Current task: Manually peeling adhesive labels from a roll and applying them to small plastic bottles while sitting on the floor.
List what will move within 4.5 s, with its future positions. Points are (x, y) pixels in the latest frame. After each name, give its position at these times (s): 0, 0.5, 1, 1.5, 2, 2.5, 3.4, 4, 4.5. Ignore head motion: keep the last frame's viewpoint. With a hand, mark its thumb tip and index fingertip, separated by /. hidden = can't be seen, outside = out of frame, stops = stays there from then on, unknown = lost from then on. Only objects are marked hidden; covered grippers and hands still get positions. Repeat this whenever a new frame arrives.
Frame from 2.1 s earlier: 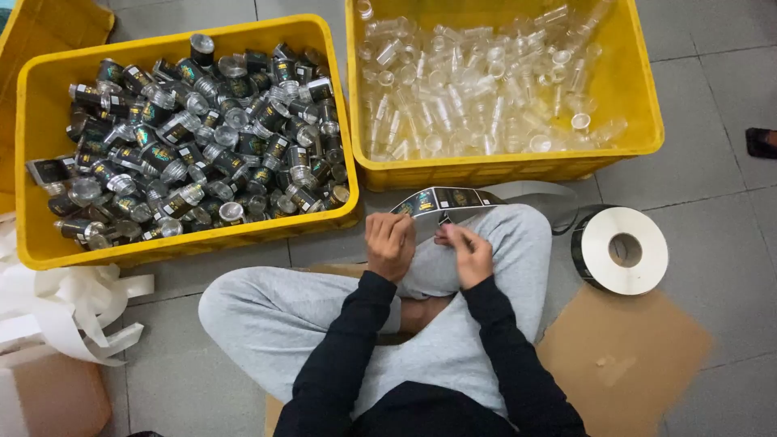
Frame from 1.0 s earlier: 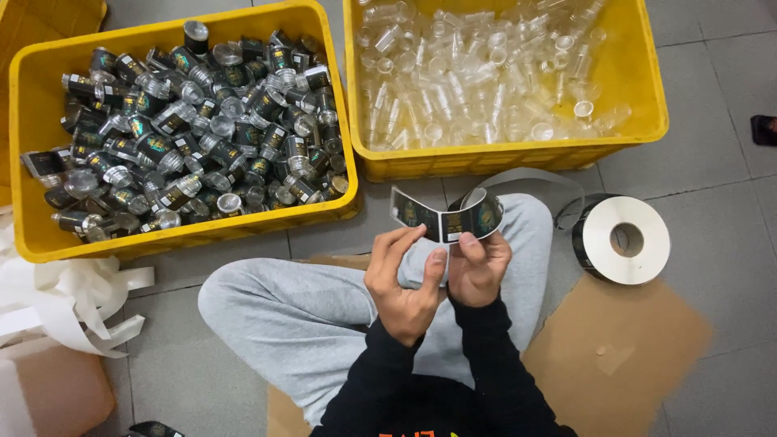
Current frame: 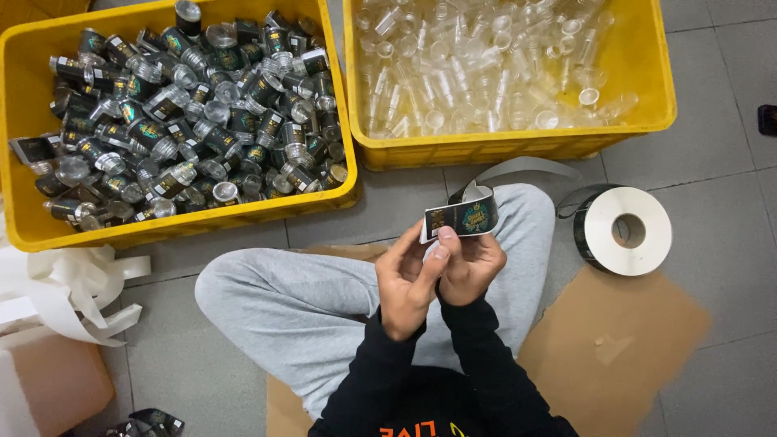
long backing strip with black labels: (467, 216) (469, 219) (472, 212) (477, 209) (472, 209) (461, 208) (465, 187) stops
black adhesive label: (428, 214) (418, 225) (387, 221) (363, 222) (348, 225) (352, 224) (403, 236) (410, 245) (409, 249)
left hand: (450, 253)/(439, 219) (416, 240)/(426, 223) (365, 237)/(370, 220) (333, 236)/(340, 215) (308, 241)/(316, 223) (305, 241)/(312, 220) (379, 246)/(384, 219) (380, 247)/(389, 222) (427, 277)/(407, 226)
right hand: (445, 235)/(452, 222) (445, 238)/(458, 224) (475, 220)/(483, 217) (474, 211)/(478, 224) (465, 209)/(470, 218) (422, 233)/(430, 235) (407, 249)/(427, 221) (413, 259)/(427, 227) (401, 263)/(427, 229)

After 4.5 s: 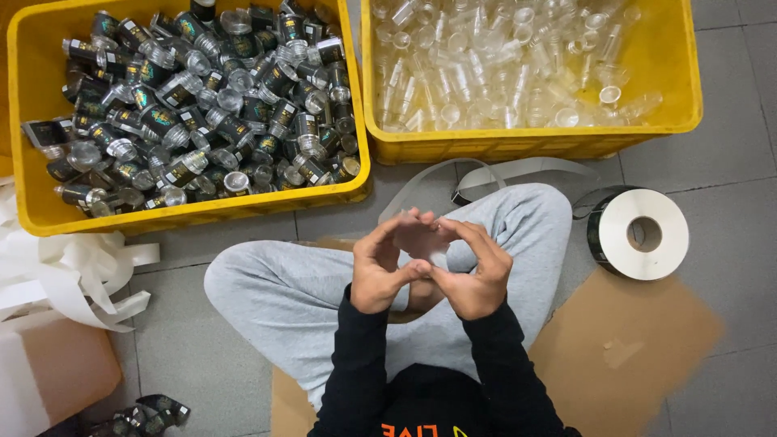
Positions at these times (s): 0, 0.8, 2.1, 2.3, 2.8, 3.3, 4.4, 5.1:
black adhesive label: (419, 240) (377, 239) (400, 256) (411, 263) (407, 267) (405, 251) (424, 247) (424, 248)
small clear plastic bottle: hidden hidden (437, 213) (438, 219) (440, 225) (453, 230) (454, 238) (454, 239)
left hand: (436, 270)/(417, 217) (388, 264)/(363, 210) (424, 285)/(396, 222) (427, 291)/(400, 226) (427, 296)/(405, 229) (411, 264)/(391, 226) (419, 248)/(427, 240) (418, 252)/(428, 240)
right hand: (410, 255)/(438, 221) (544, 113)/(572, 101) (459, 235)/(445, 171) (440, 257)/(441, 179) (428, 258)/(443, 183) (441, 258)/(452, 189) (444, 265)/(459, 203) (445, 264)/(458, 203)

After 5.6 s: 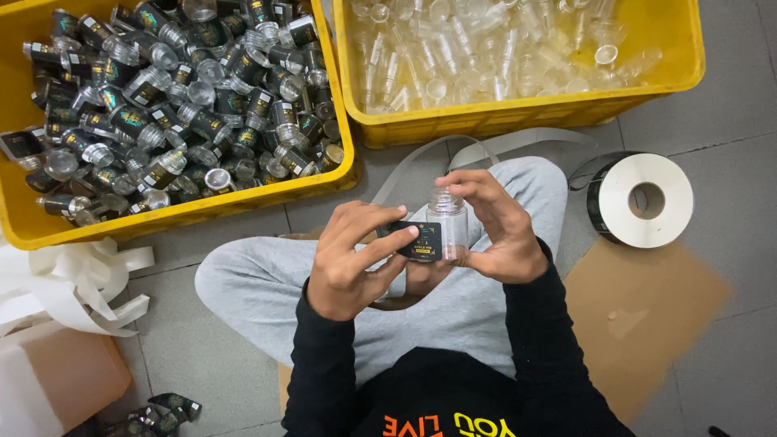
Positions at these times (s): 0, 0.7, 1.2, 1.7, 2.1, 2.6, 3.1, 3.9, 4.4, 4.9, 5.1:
black adhesive label: (414, 240) (417, 239) (422, 239) (428, 247) (437, 252) (432, 254) (432, 248) (439, 238) (431, 235) (441, 240) (447, 246)
small clear plastic bottle: (448, 227) (450, 228) (451, 229) (450, 235) (452, 240) (457, 243) (455, 240) (456, 228) (444, 226) (464, 234) (462, 237)
left hand: (408, 243)/(416, 232) (411, 241)/(420, 231) (413, 242)/(422, 230) (420, 249)/(419, 235) (388, 288)/(411, 184) (401, 248)/(406, 226) (411, 225)/(392, 229) (420, 225)/(399, 220) (413, 220)/(391, 217) (428, 230)/(414, 208) (434, 220)/(416, 207)
right hand: (438, 256)/(449, 189) (440, 256)/(452, 191) (440, 256)/(455, 192) (440, 273)/(458, 198) (447, 285)/(461, 199) (454, 288)/(470, 206) (455, 282)/(468, 203) (470, 279)/(469, 189) (451, 270)/(449, 190) (475, 288)/(469, 197) (483, 296)/(460, 201)

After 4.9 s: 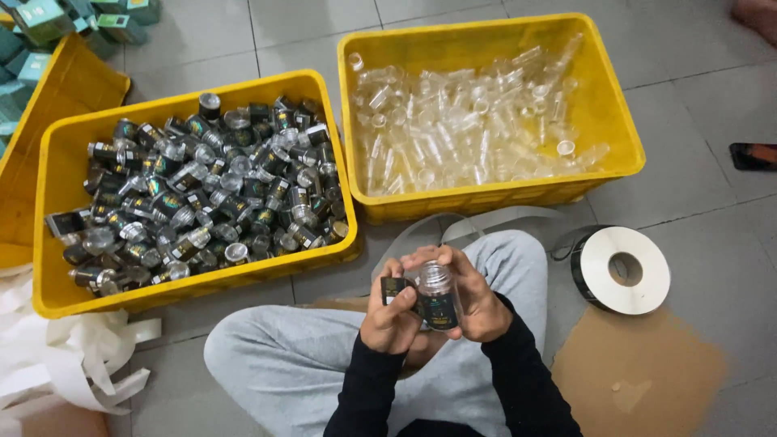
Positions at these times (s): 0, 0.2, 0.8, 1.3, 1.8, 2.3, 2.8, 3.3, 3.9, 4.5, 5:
black adhesive label: (420, 303) (425, 309) (427, 309) (414, 291) (409, 298) (406, 300) (412, 295) (416, 311) (420, 321) (429, 316) (414, 288)
small clear plastic bottle: (438, 297) (437, 300) (437, 301) (429, 281) (425, 286) (424, 293) (427, 287) (424, 303) (426, 309) (433, 305) (416, 274)
left hand: (410, 297)/(398, 280) (414, 287)/(399, 278) (414, 291)/(400, 279) (403, 280)/(372, 273) (404, 292)/(365, 281) (404, 299)/(365, 281) (407, 295)/(368, 278) (398, 296)/(370, 280) (398, 301)/(370, 283) (408, 297)/(376, 283) (397, 279)/(360, 275)
right hand: (449, 341)/(437, 264) (457, 348)/(433, 269) (458, 345)/(428, 266) (418, 334)/(437, 227) (427, 302)/(417, 245) (434, 307)/(412, 264) (439, 303)/(419, 259) (423, 318)/(420, 280) (407, 329)/(425, 294) (419, 344)/(432, 277) (390, 319)/(415, 240)

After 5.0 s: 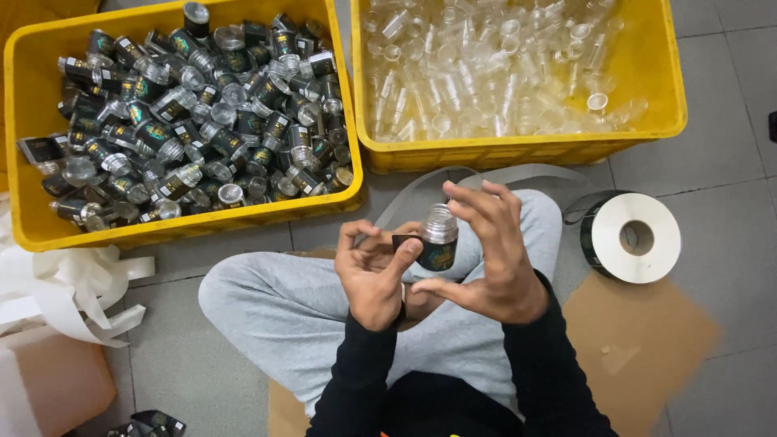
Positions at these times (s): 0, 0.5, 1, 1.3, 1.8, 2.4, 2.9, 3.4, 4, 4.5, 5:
black adhesive label: (435, 254) (437, 256) (433, 275) (436, 281) (440, 301) (448, 299) (449, 281) (459, 270) (453, 256) (445, 252) (433, 262)
small clear plastic bottle: (438, 239) (442, 247) (441, 263) (442, 269) (444, 286) (450, 285) (448, 267) (455, 256) (445, 249) (437, 244) (434, 254)
left hand: (417, 243)/(376, 234) (431, 250)/(386, 242) (428, 299)/(397, 218) (446, 288)/(437, 244) (432, 292)/(423, 269) (407, 262)/(427, 267) (442, 272)/(432, 255) (413, 250)/(431, 226) (430, 247)/(418, 237) (428, 244)/(412, 223) (445, 279)/(414, 227)
right hand: (407, 285)/(448, 203) (418, 244)/(427, 212) (416, 263)/(438, 239) (418, 274)/(438, 248) (410, 304)/(434, 265) (431, 334)/(445, 258) (435, 325)/(436, 239) (466, 313)/(441, 221) (460, 298)/(416, 211) (417, 290)/(425, 208) (420, 305)/(431, 219)

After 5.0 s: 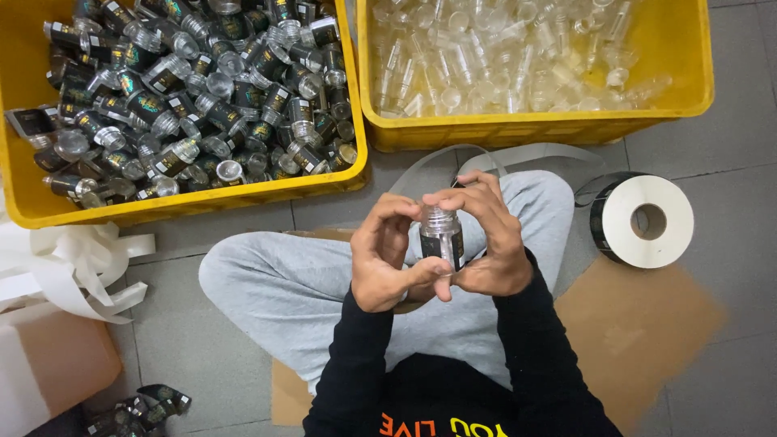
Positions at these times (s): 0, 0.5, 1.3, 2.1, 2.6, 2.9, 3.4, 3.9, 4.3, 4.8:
left hand: (452, 268)/(420, 211) (427, 266)/(418, 204) (431, 239)/(398, 178) (443, 289)/(421, 199) (441, 275)/(423, 207) (441, 286)/(421, 209) (443, 269)/(424, 202) (444, 273)/(426, 208) (431, 257)/(422, 214) (443, 306)/(431, 213)
right hand: (425, 297)/(439, 205) (442, 307)/(443, 206) (411, 274)/(425, 193) (414, 267)/(433, 207) (429, 305)/(435, 213) (430, 310)/(434, 217) (413, 270)/(427, 212) (414, 264)/(431, 211) (417, 299)/(428, 211) (436, 311)/(438, 209)

